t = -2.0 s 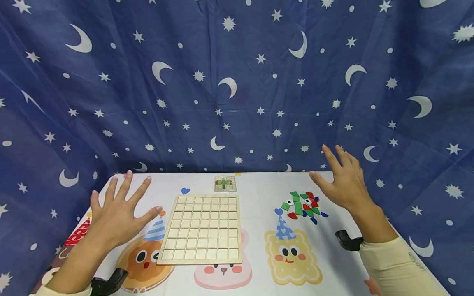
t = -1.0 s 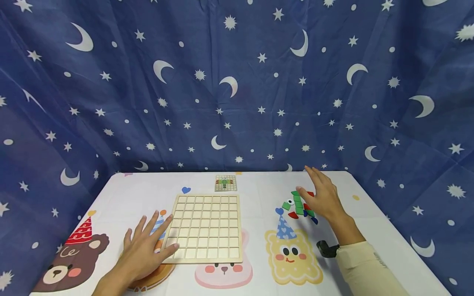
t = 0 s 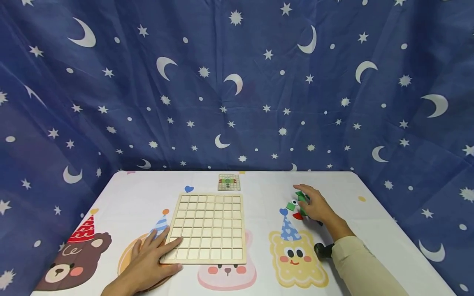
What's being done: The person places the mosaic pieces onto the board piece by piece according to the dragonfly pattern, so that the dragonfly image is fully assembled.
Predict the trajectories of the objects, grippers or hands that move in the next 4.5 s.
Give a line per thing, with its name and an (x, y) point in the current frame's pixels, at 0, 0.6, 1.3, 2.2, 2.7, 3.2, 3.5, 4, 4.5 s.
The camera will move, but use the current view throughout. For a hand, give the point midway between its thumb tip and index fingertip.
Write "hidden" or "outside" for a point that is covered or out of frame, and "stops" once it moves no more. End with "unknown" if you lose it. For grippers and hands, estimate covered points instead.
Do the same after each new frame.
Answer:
white eye tile: (295, 201) (295, 201) (297, 201) (282, 189) (254, 184) (226, 186) (216, 190) (203, 195) (202, 202)
right hand: (296, 194) (294, 201) (295, 201) (278, 191) (249, 186) (222, 187) (212, 190) (199, 195) (197, 204)

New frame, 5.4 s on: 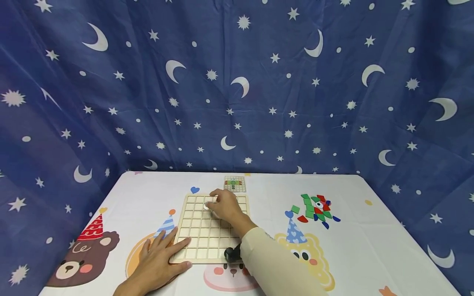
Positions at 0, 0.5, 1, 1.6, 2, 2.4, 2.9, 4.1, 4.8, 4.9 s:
white eye tile: (319, 205) (319, 205) (319, 205) (319, 205) (319, 205) (319, 205) (320, 205) (322, 193) (306, 183) (302, 184)
right hand: (207, 199) (244, 186) (298, 182) (328, 176) (325, 188) (322, 201) (321, 206) (320, 192) (302, 184) (298, 185)

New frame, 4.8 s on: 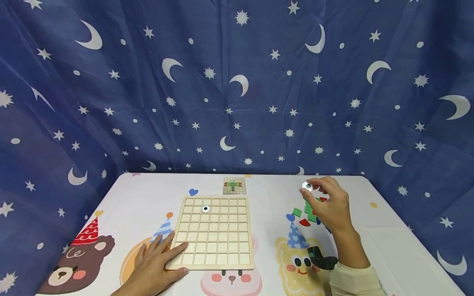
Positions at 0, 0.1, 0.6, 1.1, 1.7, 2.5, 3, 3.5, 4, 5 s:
white eye tile: (307, 187) (304, 187) (273, 186) (238, 191) (219, 195) (216, 206) stops
right hand: (303, 187) (299, 187) (268, 188) (234, 191) (215, 194) (212, 207) (211, 209) (226, 188) (263, 181) (320, 180)

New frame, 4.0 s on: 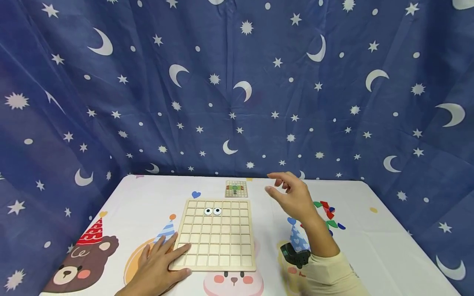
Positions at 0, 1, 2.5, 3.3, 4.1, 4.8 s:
green quarter-circle tile: (317, 204) (317, 204) hidden (313, 204) (310, 206) (308, 195)
right hand: (266, 183) (321, 183) (311, 203) (310, 204) (312, 207) (311, 196)

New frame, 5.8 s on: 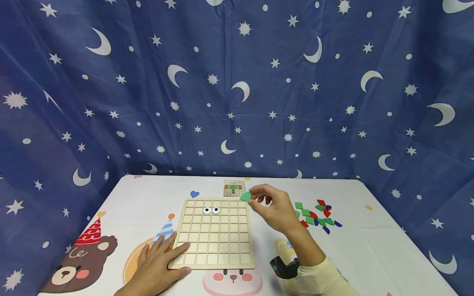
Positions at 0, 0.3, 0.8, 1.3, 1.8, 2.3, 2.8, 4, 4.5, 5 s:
green quarter-circle tile: (246, 197) (223, 200) (208, 208) (206, 218) stops
right hand: (249, 197) (226, 201) (211, 208) (209, 218) (209, 216) (222, 199) (254, 198) (332, 202) (323, 204) (321, 210)

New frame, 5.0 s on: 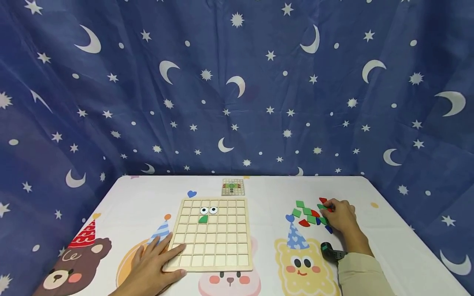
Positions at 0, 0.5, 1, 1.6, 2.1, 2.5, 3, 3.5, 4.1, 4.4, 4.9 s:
green quarter-circle tile: (321, 207) (326, 202) (323, 188) (276, 195) (233, 204) (218, 209) (212, 217) (210, 220) stops
right hand: (323, 208) (322, 203) (317, 185) (272, 194) (227, 202) (213, 208) (208, 218) (215, 222) (214, 214) (223, 213) (256, 211)

